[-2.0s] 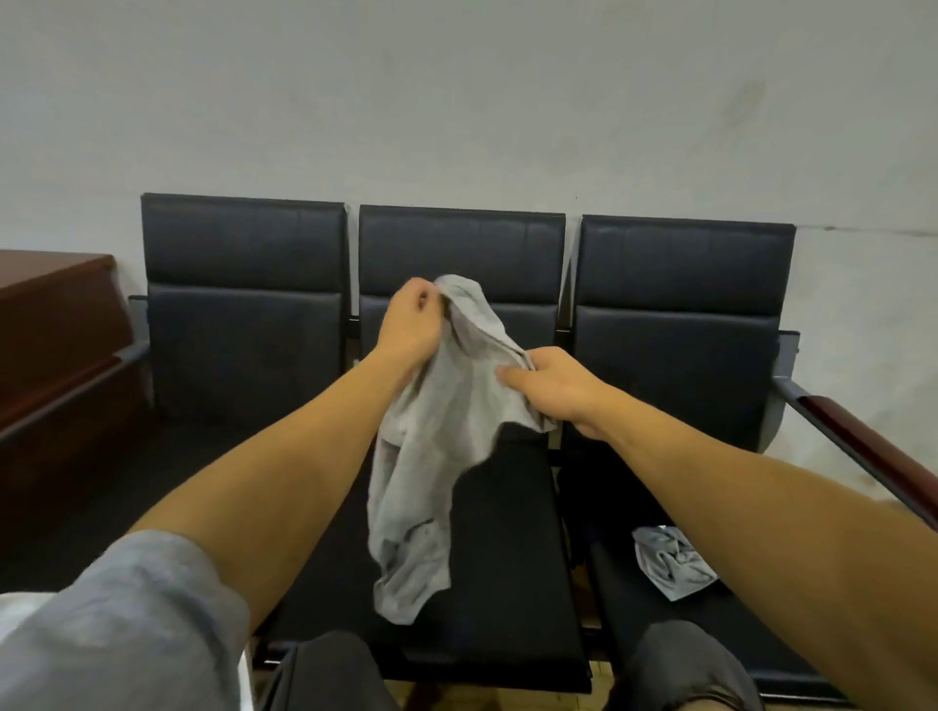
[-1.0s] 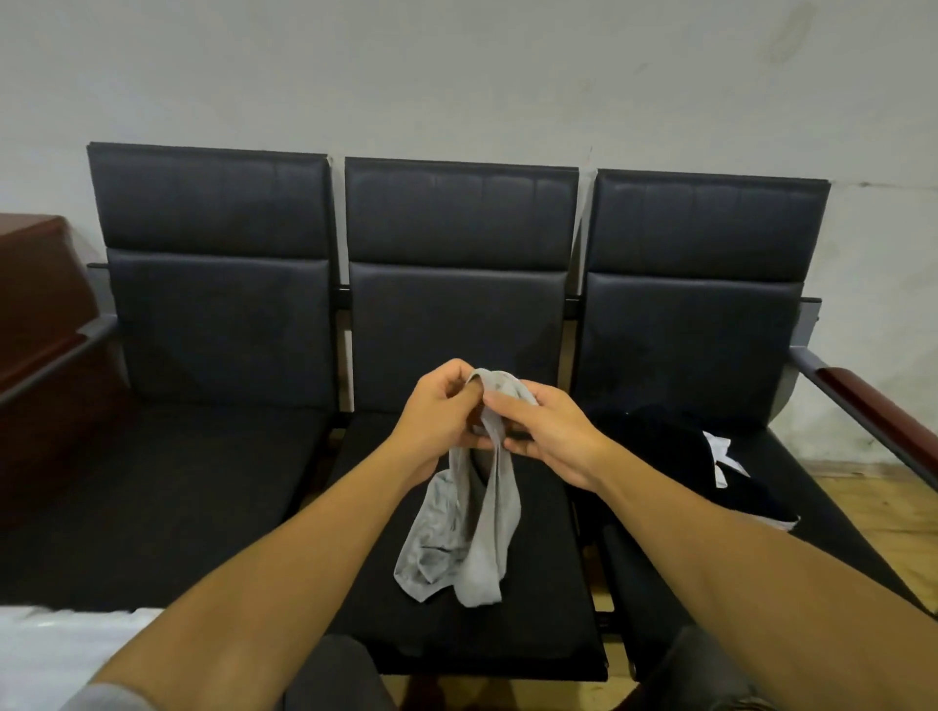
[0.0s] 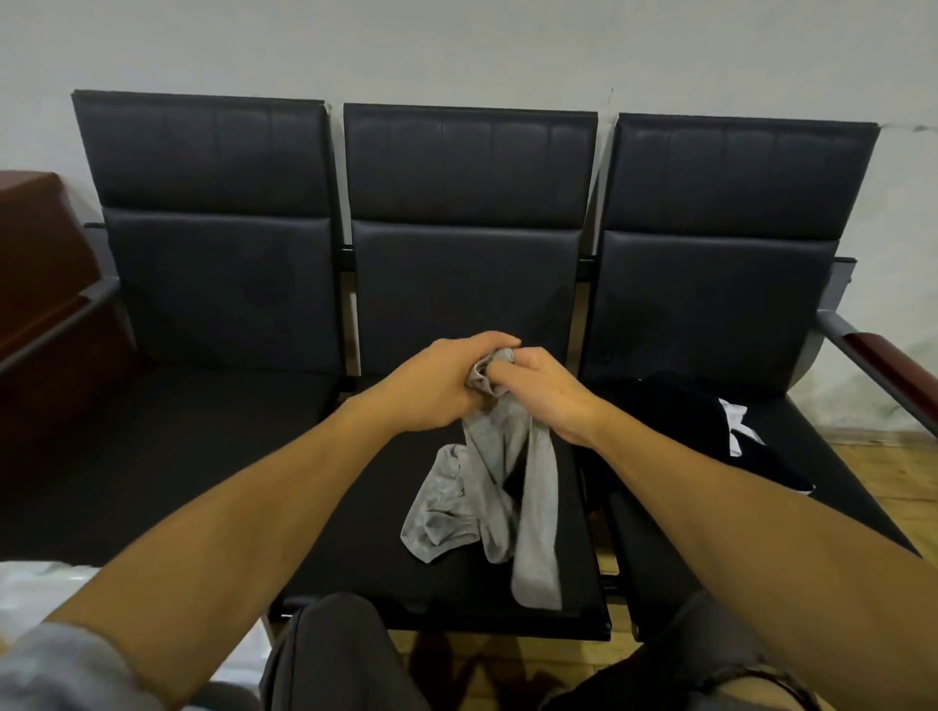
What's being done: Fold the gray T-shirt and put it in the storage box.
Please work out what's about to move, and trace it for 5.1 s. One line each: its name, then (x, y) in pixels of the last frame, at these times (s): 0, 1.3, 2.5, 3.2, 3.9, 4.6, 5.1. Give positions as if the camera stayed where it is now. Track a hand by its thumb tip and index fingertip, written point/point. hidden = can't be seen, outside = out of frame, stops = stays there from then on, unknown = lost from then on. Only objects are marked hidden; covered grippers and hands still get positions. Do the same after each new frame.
gray sleeveless T-shirt: (494, 476) (438, 358) (488, 267) (469, 507) (472, 503) (467, 487) (462, 493)
left hand: (490, 398)/(520, 344) (294, 224)/(304, 205) (293, 89)/(283, 116) (402, 556)/(393, 539) (434, 479)/(420, 483) (451, 387)/(435, 392) (420, 429)/(431, 413)
right hand: (483, 375)/(475, 389) (605, 261)/(603, 252) (719, 77)/(715, 63) (567, 561)/(563, 543) (531, 477)/(539, 480) (484, 405)/(499, 396) (512, 427)/(508, 428)

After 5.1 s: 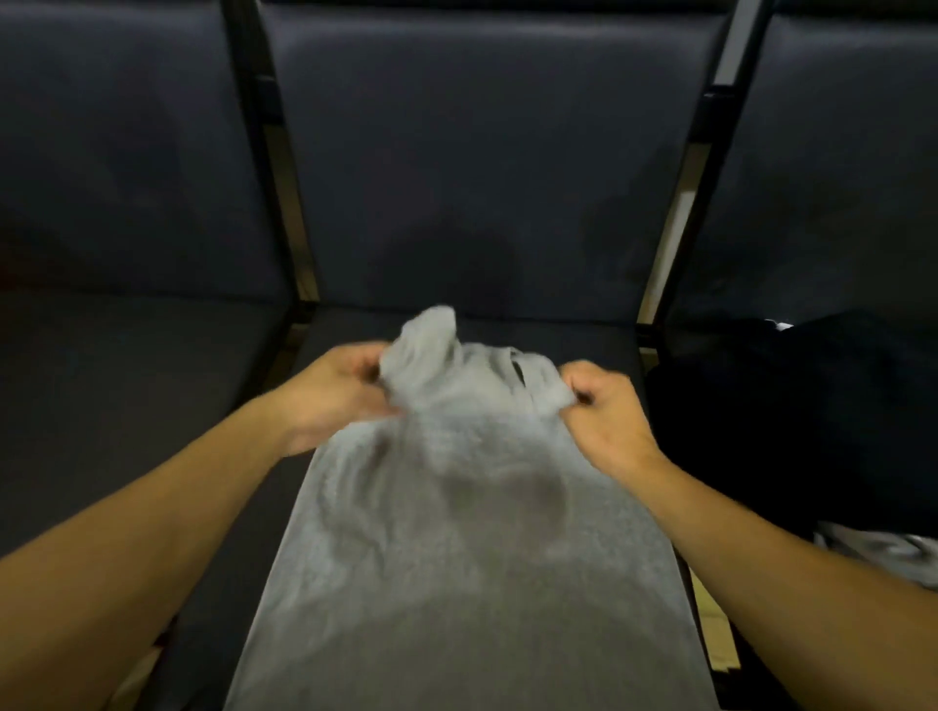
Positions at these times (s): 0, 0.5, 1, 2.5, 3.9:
gray sleeveless T-shirt: (472, 535) (487, 608) (481, 623) (466, 554) (472, 618)
left hand: (399, 417)/(419, 386) (445, 550)/(408, 529) (411, 490)/(406, 493) (376, 454)/(378, 448) (355, 652)/(355, 632)
right hand: (562, 410)/(557, 417) (549, 510)/(553, 497) (528, 475)/(519, 473) (514, 441)/(519, 450) (554, 623)/(564, 606)

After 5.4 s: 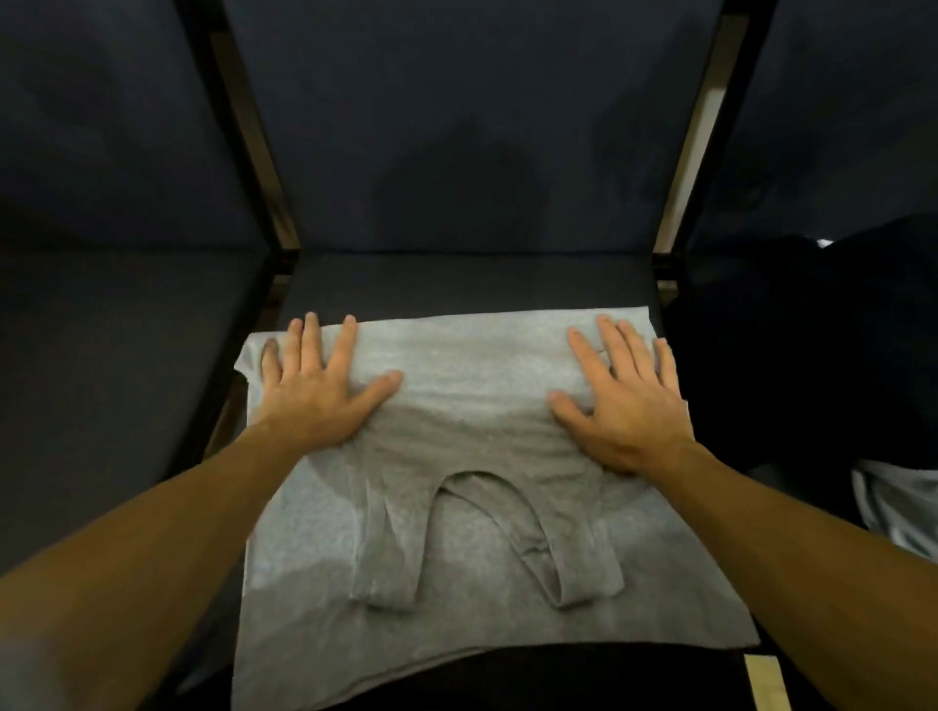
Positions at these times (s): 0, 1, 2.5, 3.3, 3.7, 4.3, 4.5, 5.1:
gray sleeveless T-shirt: (476, 476) (595, 471) (449, 507) (467, 472) (455, 446) (454, 431) (451, 433) (489, 495)
left hand: (394, 375)/(346, 316) (549, 411)/(534, 376) (349, 512)/(322, 536) (297, 403)/(309, 406) (261, 370)/(279, 384) (399, 409)/(352, 351) (439, 475)/(400, 394) (513, 635)/(498, 484)
right hand: (556, 391)/(580, 327) (585, 591)/(598, 543) (495, 516)/(524, 544) (577, 353)/(571, 368) (585, 329)/(573, 339) (545, 361)/(534, 328) (515, 426)/(505, 373) (580, 539)/(592, 451)

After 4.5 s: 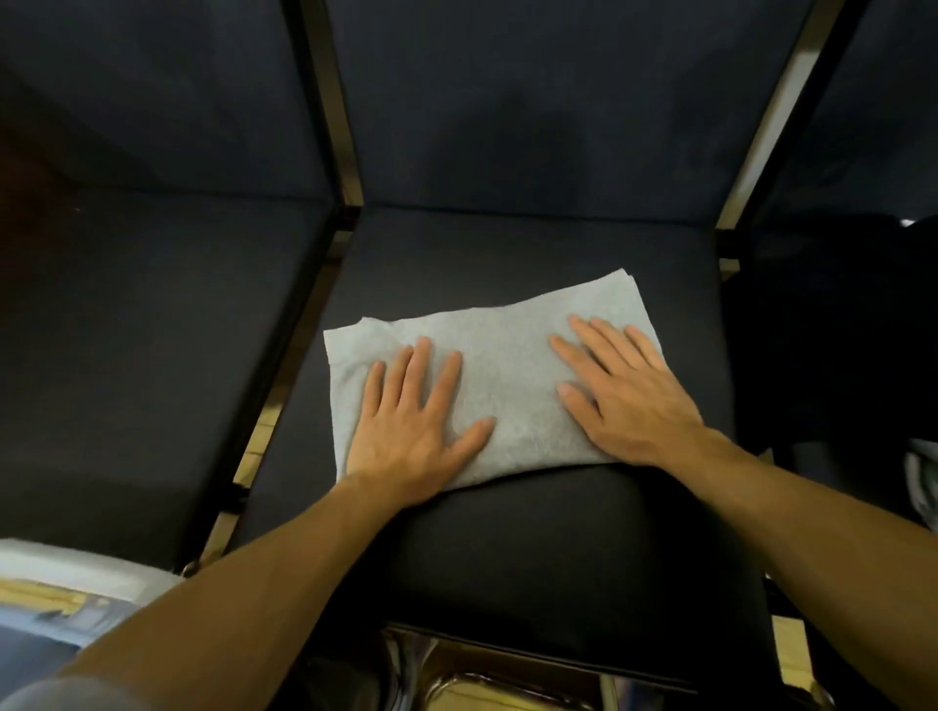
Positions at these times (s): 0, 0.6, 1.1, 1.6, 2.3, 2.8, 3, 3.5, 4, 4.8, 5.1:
gray sleeveless T-shirt: (501, 386) (525, 429) (533, 438) (554, 436) (447, 404) (528, 419) (539, 443) (535, 433) (527, 442) (545, 450) (540, 423)
left hand: (488, 422)/(455, 346) (550, 568)/(546, 432) (609, 604)/(568, 465) (597, 560)/(526, 449) (540, 500)/(518, 450) (517, 477)/(505, 457) (493, 445)/(490, 461) (488, 428)/(479, 377) (504, 421)/(457, 370) (520, 470)/(512, 392) (454, 527)/(467, 346)
right hand: (564, 384)/(556, 335) (621, 490)/(638, 414) (658, 517)/(671, 464) (674, 488)/(679, 451) (455, 424)/(421, 404) (513, 459)/(512, 405) (515, 486)/(524, 422) (516, 460)/(530, 385) (567, 432)/(596, 361) (581, 452)/(571, 413) (623, 494)/(609, 383)

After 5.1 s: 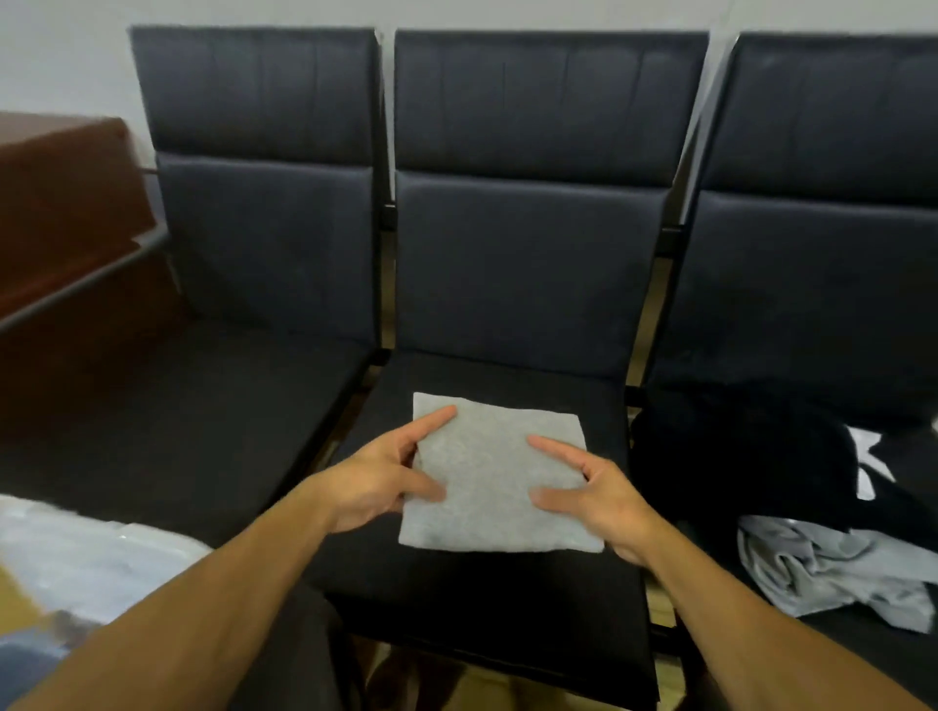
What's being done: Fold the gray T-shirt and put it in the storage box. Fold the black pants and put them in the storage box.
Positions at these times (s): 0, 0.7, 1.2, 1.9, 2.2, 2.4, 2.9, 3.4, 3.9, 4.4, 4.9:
gray sleeveless T-shirt: (495, 476) (126, 509) outside outside outside outside outside hidden hidden hidden hidden
black garment (pants): (755, 454) (755, 454) (755, 454) (755, 454) (755, 454) (755, 454) (755, 454) (755, 454) (722, 437) (724, 426) (702, 417)
left hand: (442, 499)/(457, 413) outside outside outside outside outside outside (504, 364)/(516, 371) (826, 486)/(824, 475) (826, 485)/(811, 466) (805, 342)/(804, 311)
right hand: (531, 498)/(528, 441) (207, 549)/(157, 397) outside outside outside outside outside (516, 366)/(506, 382) (829, 505)/(847, 478) (834, 434)/(843, 445) (819, 252)/(808, 257)

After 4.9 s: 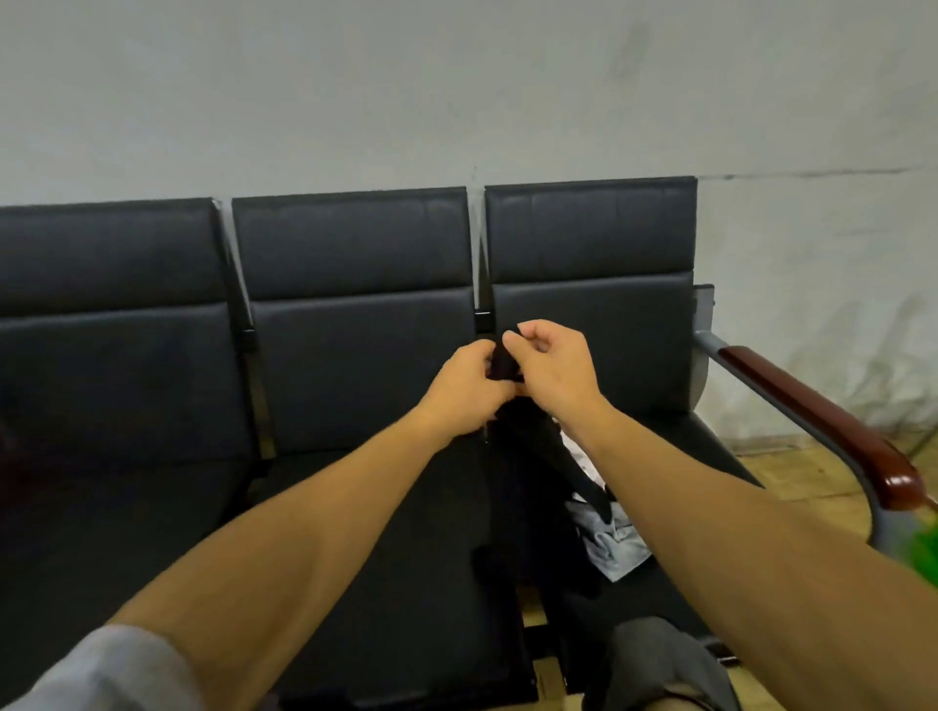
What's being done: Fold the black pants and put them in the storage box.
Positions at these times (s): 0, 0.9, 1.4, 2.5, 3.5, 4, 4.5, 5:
black garment (pants): (525, 447) (333, 581) (357, 561) (327, 507) (323, 577) (329, 599) (257, 544) (307, 314)
left hand: (513, 389)/(511, 370) (368, 349)/(349, 387) (335, 367)/(343, 366) (279, 399)/(283, 405) (310, 446)/(329, 438) (217, 526)/(218, 515) (319, 404)/(309, 415) (127, 208)/(142, 195)
right hand: (505, 336)/(499, 341) (331, 415)/(354, 401) (380, 445)/(394, 441) (358, 383)/(384, 367) (336, 479)/(374, 442) (465, 404)/(459, 386) (319, 390)/(305, 399) (472, 171)/(463, 158)

